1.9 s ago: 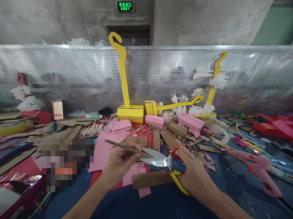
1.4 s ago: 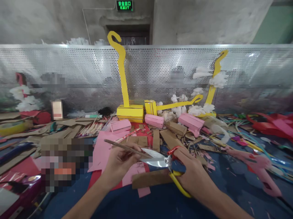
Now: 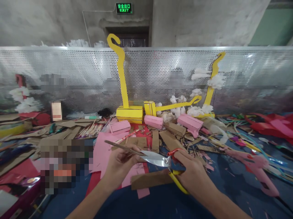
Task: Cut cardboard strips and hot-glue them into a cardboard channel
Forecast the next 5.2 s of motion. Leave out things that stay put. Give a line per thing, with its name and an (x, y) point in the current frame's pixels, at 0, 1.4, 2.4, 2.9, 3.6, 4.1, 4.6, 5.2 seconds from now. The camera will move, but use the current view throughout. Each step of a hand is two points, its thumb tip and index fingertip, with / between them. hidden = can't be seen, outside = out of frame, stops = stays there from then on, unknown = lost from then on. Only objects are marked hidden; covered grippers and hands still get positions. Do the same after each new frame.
scissors with red and yellow handles: (167, 162) (167, 163) (166, 165) (165, 165) (166, 165) (165, 166) stops
narrow brown cardboard strip: (126, 148) (127, 150) (128, 152) (129, 153) (129, 152) (129, 154) (130, 154) (131, 156)
left hand: (140, 156)/(138, 153) (142, 160)/(140, 154) (145, 161)/(143, 157) (145, 161)/(144, 156) (145, 161)/(143, 155) (146, 162)/(146, 158) (146, 162)/(146, 159) (148, 169)/(148, 161)

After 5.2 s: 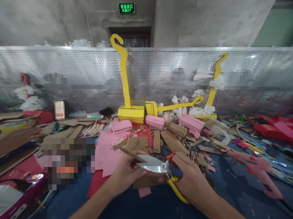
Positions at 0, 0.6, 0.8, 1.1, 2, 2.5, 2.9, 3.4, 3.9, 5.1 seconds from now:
scissors with red and yellow handles: (165, 167) (165, 168) (165, 168) (165, 170) (167, 169) (166, 170) (166, 171) (166, 171) (166, 172) (178, 153)
narrow brown cardboard strip: (133, 155) (132, 156) (132, 156) (134, 160) (135, 159) (134, 163) (135, 163) (135, 163) (135, 163) (127, 138)
left hand: (150, 168)/(150, 161) (149, 167)/(149, 161) (150, 169)/(150, 161) (151, 172)/(153, 167) (149, 166)/(148, 160) (147, 168)/(148, 160) (148, 168)/(148, 163) (147, 169)/(148, 164) (146, 168)/(148, 164) (124, 137)/(131, 134)
right hand: (171, 171)/(174, 171) (168, 173)/(173, 174) (168, 173)/(172, 172) (166, 176)/(170, 171) (171, 173)/(174, 170) (168, 174)/(173, 168) (169, 173)/(173, 169) (166, 176)/(173, 174) (164, 178)/(172, 174) (171, 158)/(172, 146)

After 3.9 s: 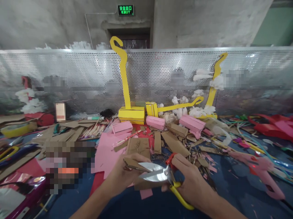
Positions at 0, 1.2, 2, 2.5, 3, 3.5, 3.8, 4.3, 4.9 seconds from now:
scissors with red and yellow handles: (167, 173) (179, 154) (164, 158) (160, 163) (161, 162) (162, 160) (164, 161) (166, 164) (172, 159)
narrow brown cardboard strip: (136, 164) (127, 140) (140, 146) (141, 149) (141, 150) (141, 148) (142, 152) stops
left hand: (147, 170)/(149, 166) (125, 139)/(131, 136) (142, 151)/(143, 149) (148, 157)/(147, 158) (149, 157)/(149, 157) (142, 150)/(144, 149) (146, 158)/(147, 150) (147, 159)/(148, 151) (144, 151)/(145, 145)
right hand: (166, 179)/(173, 175) (172, 159)/(173, 147) (164, 171)/(165, 163) (165, 181)/(167, 176) (167, 180)/(169, 178) (167, 176)/(168, 172) (164, 180)/(169, 163) (167, 175)/(173, 172) (166, 167)/(174, 165)

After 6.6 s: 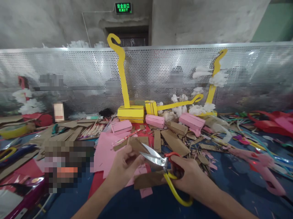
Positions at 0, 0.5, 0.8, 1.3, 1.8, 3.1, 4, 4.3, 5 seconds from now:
scissors with red and yellow handles: (164, 162) (164, 160) (165, 163) (165, 162) (165, 161) (166, 164) (173, 156) (171, 154) (171, 152)
narrow brown cardboard strip: (142, 151) (141, 151) (142, 154) (142, 153) (141, 154) (144, 155) (145, 153) (145, 153) (137, 154)
left hand: (144, 156)/(144, 153) (145, 156)/(146, 151) (146, 158)/(148, 153) (146, 157)/(147, 153) (146, 158)/(148, 152) (148, 160)/(150, 154) (145, 154)/(145, 149) (146, 153)/(146, 146) (144, 150)/(142, 152)
right hand: (166, 176)/(174, 173) (162, 180)/(168, 165) (164, 176)/(169, 166) (163, 176)/(171, 171) (162, 176)/(169, 166) (162, 176)/(173, 170) (166, 166)/(174, 162) (166, 161)/(173, 159) (176, 151)/(175, 149)

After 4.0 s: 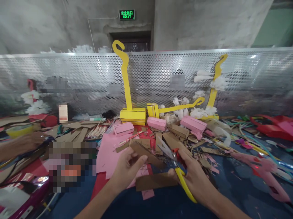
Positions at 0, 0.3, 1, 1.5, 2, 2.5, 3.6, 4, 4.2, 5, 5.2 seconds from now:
scissors with red and yellow handles: (174, 158) (172, 156) (172, 154) stops
narrow brown cardboard strip: (147, 155) (148, 155) (140, 155) (137, 151) (140, 147) (148, 160) (148, 160) (148, 167) (149, 167) (149, 169) (148, 169)
wider brown cardboard strip: (156, 181) (156, 181) (156, 181) (152, 185) (155, 167) (150, 190) (146, 178) stops
left hand: (147, 156)/(147, 150) (148, 154)/(148, 147) (147, 152)/(144, 154) (147, 160)/(147, 155) (139, 147)/(140, 144) (146, 159)/(147, 160) (142, 162)/(145, 163) (143, 164)/(147, 164) (137, 163)/(140, 163) (137, 164)/(140, 167) (137, 166)/(139, 171)
right hand: (168, 168)/(176, 165) (168, 164)/(175, 161) (178, 154)/(177, 152) (163, 189)/(157, 175) (165, 172)/(160, 171) (170, 165)/(167, 155) (163, 180)/(161, 172) (166, 165)/(162, 160) (167, 164)/(163, 162) (168, 165)/(164, 166) (168, 165)/(164, 167)

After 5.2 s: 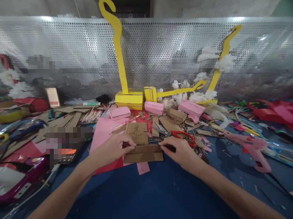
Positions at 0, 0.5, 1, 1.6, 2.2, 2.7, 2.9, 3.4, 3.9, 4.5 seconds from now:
narrow brown cardboard strip: (144, 149) (144, 151) (144, 152) (148, 137) (153, 132) (146, 145) (144, 146) (144, 150) stops
left hand: (133, 146)/(135, 151) (132, 150)/(135, 153) (131, 151)/(134, 153) (136, 156)/(133, 149) (137, 159)/(137, 154) (133, 143)/(135, 143) (132, 145)/(135, 144) (131, 147)/(133, 149) (130, 148)/(132, 150) (129, 150)/(129, 151)
right hand: (164, 146)/(160, 148) (165, 147)/(161, 150) (165, 149)/(161, 150) (164, 141)/(161, 140) (167, 138)/(165, 139) (163, 145)/(159, 142) (163, 145)/(159, 144) (163, 146)/(159, 146) stops

